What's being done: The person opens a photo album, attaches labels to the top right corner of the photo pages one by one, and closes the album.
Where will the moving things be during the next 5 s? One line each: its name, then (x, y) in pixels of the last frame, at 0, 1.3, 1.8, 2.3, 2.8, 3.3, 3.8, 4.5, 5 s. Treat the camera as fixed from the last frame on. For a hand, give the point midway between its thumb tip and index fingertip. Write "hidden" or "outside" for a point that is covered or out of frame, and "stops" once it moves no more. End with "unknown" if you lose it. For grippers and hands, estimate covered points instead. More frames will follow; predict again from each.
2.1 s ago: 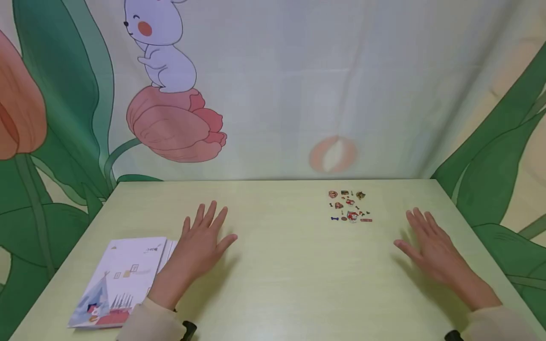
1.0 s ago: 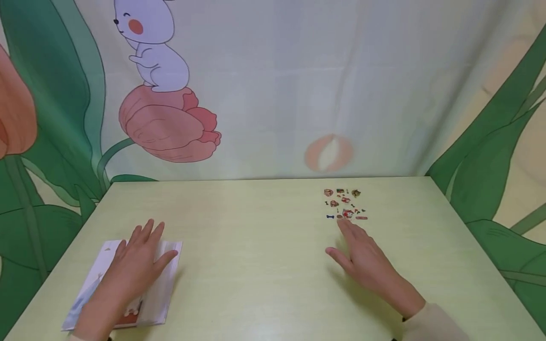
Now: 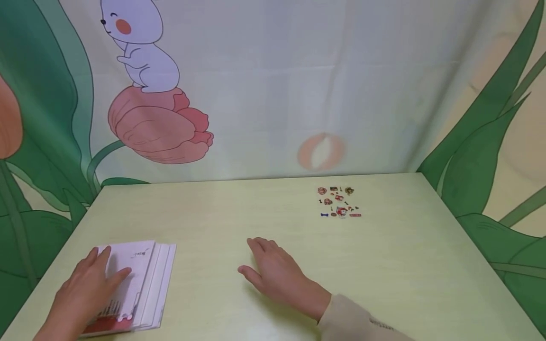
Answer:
white photo album: (124, 286) (166, 282) (182, 281) (186, 279) (198, 275) (214, 270) (229, 266) (245, 263) (254, 263)
left hand: (130, 251) (157, 255) (167, 254) (171, 252) (181, 248) (194, 243) (206, 240) (221, 236) (229, 236)
right hand: (242, 244) (209, 263) (213, 266) (217, 268) (227, 265) (239, 261) (249, 259) (264, 255) (272, 254)

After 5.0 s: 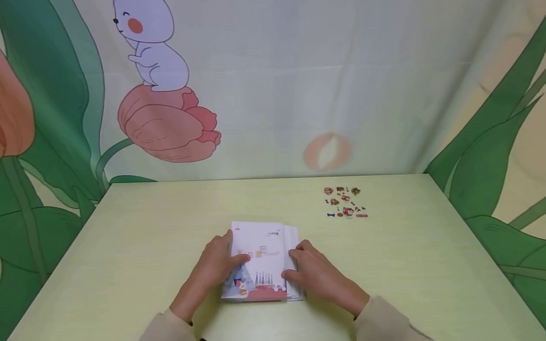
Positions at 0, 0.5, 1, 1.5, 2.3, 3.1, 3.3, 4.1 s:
white photo album: (263, 261) (269, 260) (274, 260) (274, 260) (274, 261) (272, 258) (271, 258) (268, 261)
left hand: (236, 235) (242, 235) (245, 234) (262, 248) (271, 263) (265, 259) (263, 255) (233, 239)

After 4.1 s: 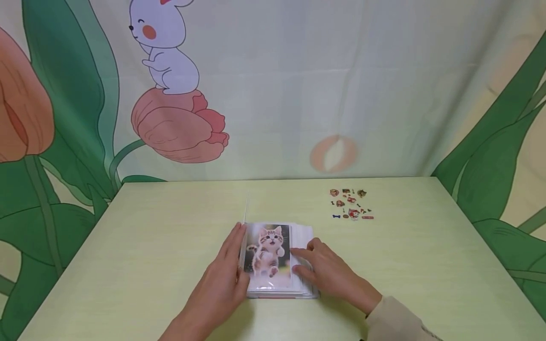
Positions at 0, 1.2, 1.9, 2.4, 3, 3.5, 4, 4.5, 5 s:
white photo album: (273, 260) (253, 259) (249, 259) stops
left hand: (240, 238) (191, 249) (192, 261) (194, 266) (194, 273) (196, 268) (213, 245) (242, 234) (271, 230)
right hand: (285, 250) (281, 251) (282, 251) (281, 251) (281, 251) (282, 250) (294, 239) (310, 227) (329, 219)

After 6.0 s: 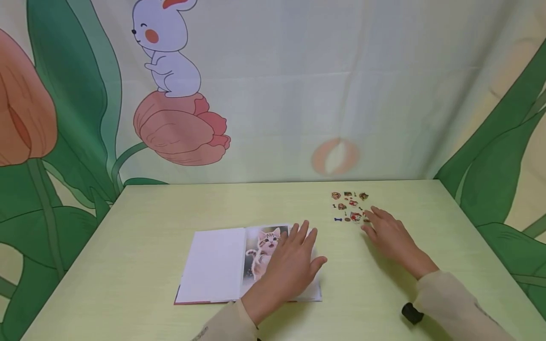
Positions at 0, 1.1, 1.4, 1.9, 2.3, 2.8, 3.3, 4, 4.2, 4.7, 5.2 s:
clear cartoon sticker sheet: (353, 207) (354, 220) (355, 229) (358, 244) (360, 256) (362, 262) stops
small round cartoon sticker: (335, 195) (336, 207) (336, 216) (338, 230) (340, 240) (341, 246) (343, 245) stops
left hand: (309, 235) (314, 235) (315, 237) (320, 241) (321, 243) (325, 250) (328, 255) (327, 256) (327, 256) (328, 252) (329, 251)
right hand: (348, 214) (348, 231) (350, 240) (354, 257) (356, 270) (357, 278) (357, 276) (332, 237) stops

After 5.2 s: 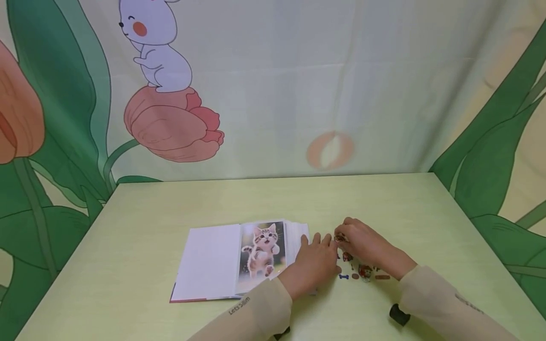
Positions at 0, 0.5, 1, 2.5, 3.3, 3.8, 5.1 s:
small round cartoon sticker: (340, 237) (340, 236) (340, 240) (344, 239) (340, 230) (322, 221) (285, 222)
left hand: (324, 246) (324, 246) (324, 245) (321, 246) (311, 243) (284, 240) (273, 252)
right hand: (324, 234) (324, 234) (325, 234) (332, 230) (328, 222) (311, 213) (276, 212)

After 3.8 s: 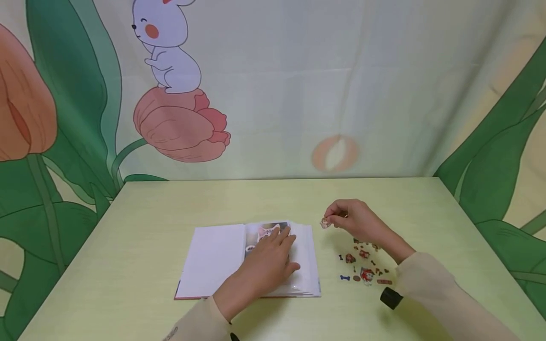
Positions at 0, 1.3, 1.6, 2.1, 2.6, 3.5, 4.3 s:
small round cartoon sticker: (326, 223) (289, 223) (286, 225) (284, 225) stops
left hand: (288, 241) (277, 252) unknown
right hand: (315, 214) (280, 213) (277, 215) (275, 214) (274, 216) (273, 217) (276, 225)

